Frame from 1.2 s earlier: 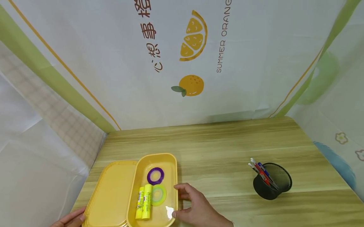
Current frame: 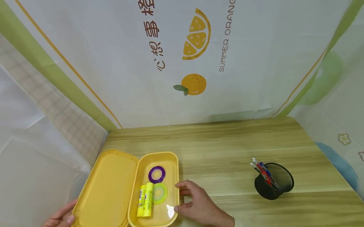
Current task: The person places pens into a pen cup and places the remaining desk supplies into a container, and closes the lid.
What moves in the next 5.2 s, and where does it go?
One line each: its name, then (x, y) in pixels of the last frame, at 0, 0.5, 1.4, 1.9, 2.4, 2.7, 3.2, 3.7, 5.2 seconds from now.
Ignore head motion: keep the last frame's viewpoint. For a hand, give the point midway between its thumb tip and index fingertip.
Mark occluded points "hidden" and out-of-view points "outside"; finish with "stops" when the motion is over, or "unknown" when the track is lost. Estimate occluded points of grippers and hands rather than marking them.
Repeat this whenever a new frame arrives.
yellow plastic container lid: (106, 189) (105, 187) (121, 183) (137, 179) (147, 179) (147, 180) (147, 183) (147, 183) (154, 188)
left hand: (72, 208) (68, 208) (103, 198) (132, 195) (153, 198) (156, 198) (132, 188) (120, 185) (130, 192)
right hand: (172, 198) (173, 196) (169, 180) (158, 177) (152, 180) (152, 182) (156, 181) (161, 179) (173, 186)

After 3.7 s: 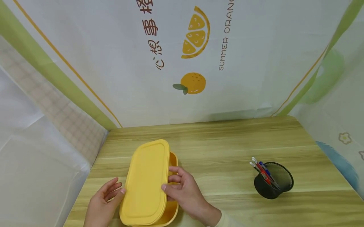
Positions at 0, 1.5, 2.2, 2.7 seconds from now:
yellow plastic container lid: (146, 182) (153, 187) (153, 188) hidden
left hand: (119, 184) (130, 191) (130, 195) unknown
right hand: (161, 178) (172, 185) (173, 184) unknown

